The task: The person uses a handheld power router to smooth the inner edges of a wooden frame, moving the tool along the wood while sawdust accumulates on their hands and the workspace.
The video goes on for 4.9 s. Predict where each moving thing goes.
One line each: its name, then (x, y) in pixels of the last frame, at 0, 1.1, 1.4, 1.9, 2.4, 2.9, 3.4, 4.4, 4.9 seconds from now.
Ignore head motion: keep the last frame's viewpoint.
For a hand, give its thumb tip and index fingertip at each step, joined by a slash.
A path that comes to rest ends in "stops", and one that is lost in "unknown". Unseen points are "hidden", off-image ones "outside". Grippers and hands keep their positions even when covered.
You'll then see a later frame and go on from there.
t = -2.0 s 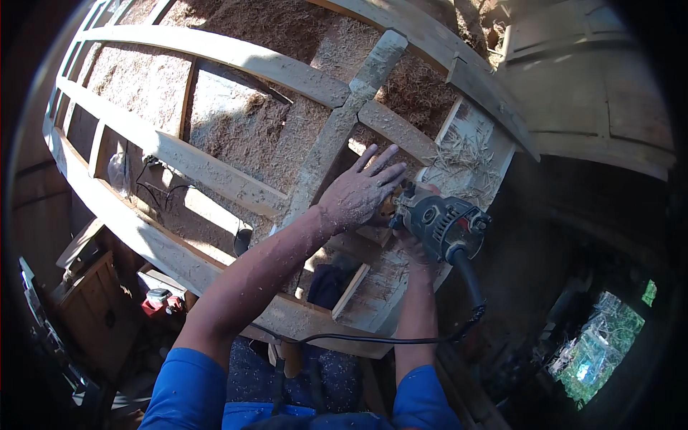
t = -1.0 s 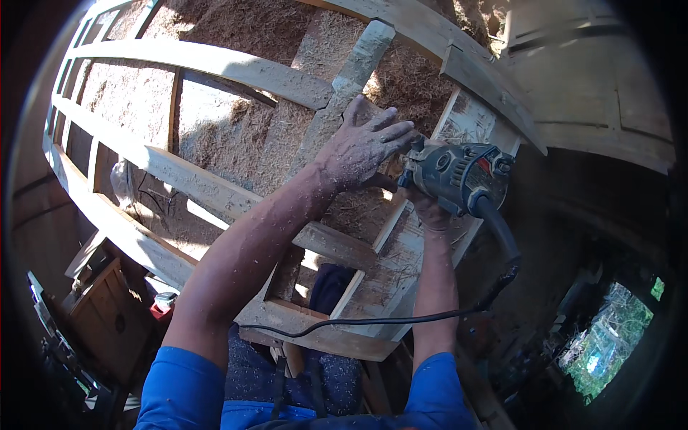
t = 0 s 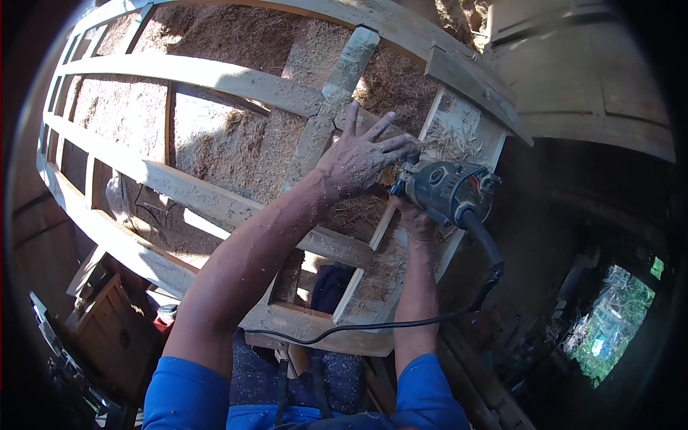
gray corded power router: (445, 190) (435, 184) (429, 178) (408, 162) (411, 166) (433, 177) (396, 151) (437, 168) (375, 129)
left hand: (381, 197)/(409, 152) (375, 174)/(411, 137) (380, 173)/(410, 139) (347, 151)/(376, 124) (352, 155)/(384, 127) (382, 161)/(412, 139) (339, 152)/(366, 116) (370, 174)/(401, 129) (326, 158)/(341, 106)
right hand: (400, 188)/(403, 176) (396, 182)/(407, 165) (389, 184)/(410, 168) (381, 166)/(389, 148) (375, 174)/(396, 146) (403, 182)/(411, 166) (352, 170)/(374, 136) (386, 175)/(400, 146) (347, 143)/(346, 124)

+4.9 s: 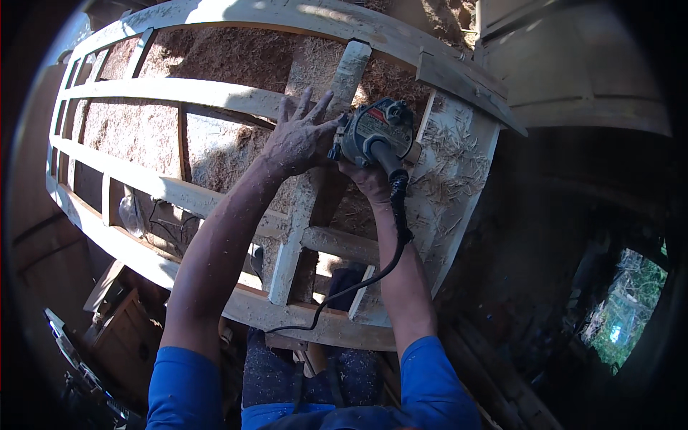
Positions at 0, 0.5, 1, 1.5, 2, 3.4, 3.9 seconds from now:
gray corded power router: (374, 133) (358, 131) (353, 123) (378, 133) (426, 159) (350, 122) (335, 138)
left hand: (331, 163)/(341, 115) (315, 160)/(329, 113) (314, 156)/(327, 112) (336, 159)/(351, 118) (374, 167)/(398, 131) (309, 157)/(324, 110) (308, 166)/(320, 119)
right hand: (350, 148)/(347, 131) (325, 151)/(352, 133) (313, 149)/(363, 117) (344, 152)/(373, 134) (384, 169)/(398, 147) (312, 150)/(354, 119) (313, 158)/(343, 131)

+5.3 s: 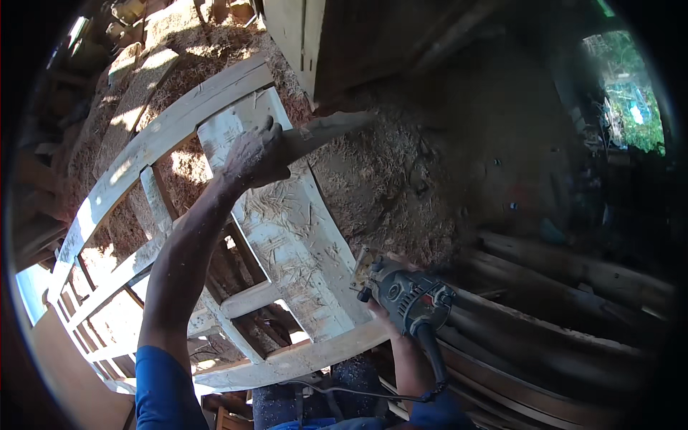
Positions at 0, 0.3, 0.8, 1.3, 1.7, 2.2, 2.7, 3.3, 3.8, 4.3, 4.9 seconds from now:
gray corded power router: (409, 298) (427, 306) (436, 331) (407, 322) (285, 195) (160, 144) (162, 143) (155, 137) (165, 139) (165, 140) (158, 131)
thin tapered wooden board: (314, 134) (421, 154) (449, 240) (471, 263) hidden hidden hidden hidden hidden hidden hidden
left hand: (281, 167)/(272, 134) (353, 180)/(362, 143) (399, 252)/(410, 231) (316, 195)/(318, 180) (179, 240)/(160, 236) (173, 225)/(159, 218) (173, 219)/(163, 214) stops
right hand: (391, 288)/(395, 258) (392, 311)/(421, 273) (448, 304)/(434, 294) (417, 302)/(406, 289) (270, 203)/(263, 187) (161, 180)/(158, 161) (162, 185)/(157, 154) (151, 175)/(150, 150) (164, 180)/(156, 157) (164, 174)/(157, 154) (157, 170)/(153, 148)

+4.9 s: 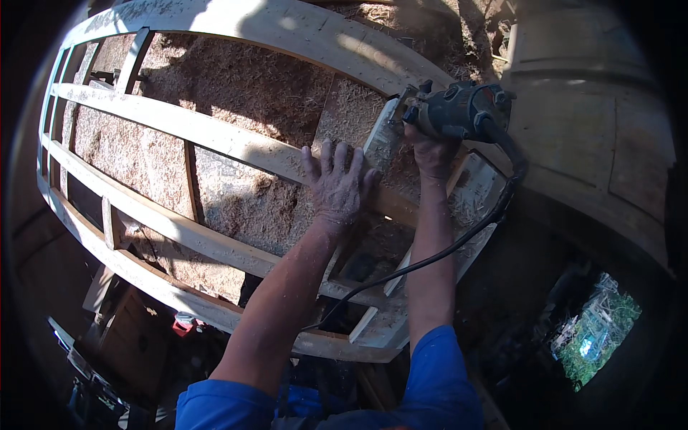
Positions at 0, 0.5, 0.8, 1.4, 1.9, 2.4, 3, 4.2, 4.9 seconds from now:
gray corded power router: (459, 112) (453, 124) (439, 171) (449, 143) (460, 114) (437, 180) (437, 167) (404, 187) (398, 179)
left hand: (370, 172)/(357, 150) (367, 169)/(355, 148) (368, 170)/(356, 149) (369, 171)/(356, 149) (366, 170)/(355, 150) (362, 167)/(353, 150) (367, 169)/(356, 152) (365, 196)/(374, 153) (367, 191)/(380, 155)
right hand: (406, 119)/(430, 102) (398, 132)/(422, 114) (389, 164)/(402, 147) (403, 146)/(410, 133) (404, 124)/(431, 104) (391, 177)/(402, 156) (387, 166)/(393, 153) (387, 192)/(391, 166) (373, 183)/(378, 163)

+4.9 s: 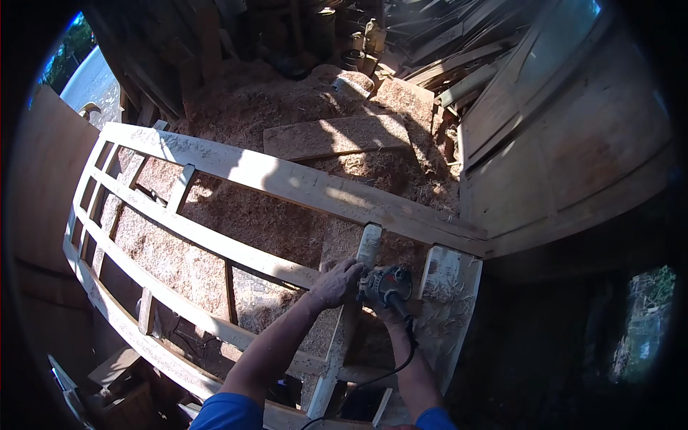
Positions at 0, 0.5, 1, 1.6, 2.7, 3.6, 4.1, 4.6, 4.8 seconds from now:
gray corded power router: (385, 286) (380, 256) (387, 265) (398, 280) (415, 286) (413, 287) (388, 274) (429, 291) (438, 293)
left hand: (361, 295)/(365, 268) (356, 277)/(361, 246) (357, 289)/(359, 254) (370, 299)/(369, 266) (375, 292)/(382, 269) (377, 301)/(378, 269) (356, 295)/(352, 264) (390, 304)/(393, 272) (395, 299)/(401, 273)
right hand: (366, 292)/(367, 278) (366, 270)/(370, 254) (361, 286)/(370, 264) (379, 297)/(384, 275) (420, 285)/(404, 276) (382, 303)/(388, 280) (370, 297)/(375, 271) (399, 308)/(406, 280) (409, 310)/(415, 285)

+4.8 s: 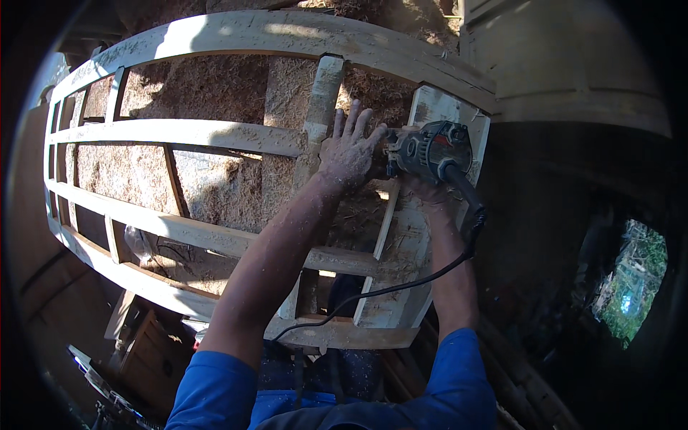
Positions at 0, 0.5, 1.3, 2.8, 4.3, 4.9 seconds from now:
gray corded power router: (432, 150) (439, 133) (432, 153) (440, 134) (428, 140) (440, 122)
left hand: (374, 157)/(381, 121) (380, 146)/(392, 112) (378, 159)/(387, 123) (379, 137)/(391, 105) (376, 146)/(392, 110) (387, 139)/(400, 97)
right hand: (392, 171)/(400, 137) (399, 157)/(404, 130) (392, 167)/(402, 142) (408, 148)/(411, 131) (387, 161)/(406, 130) (407, 134)/(418, 116)

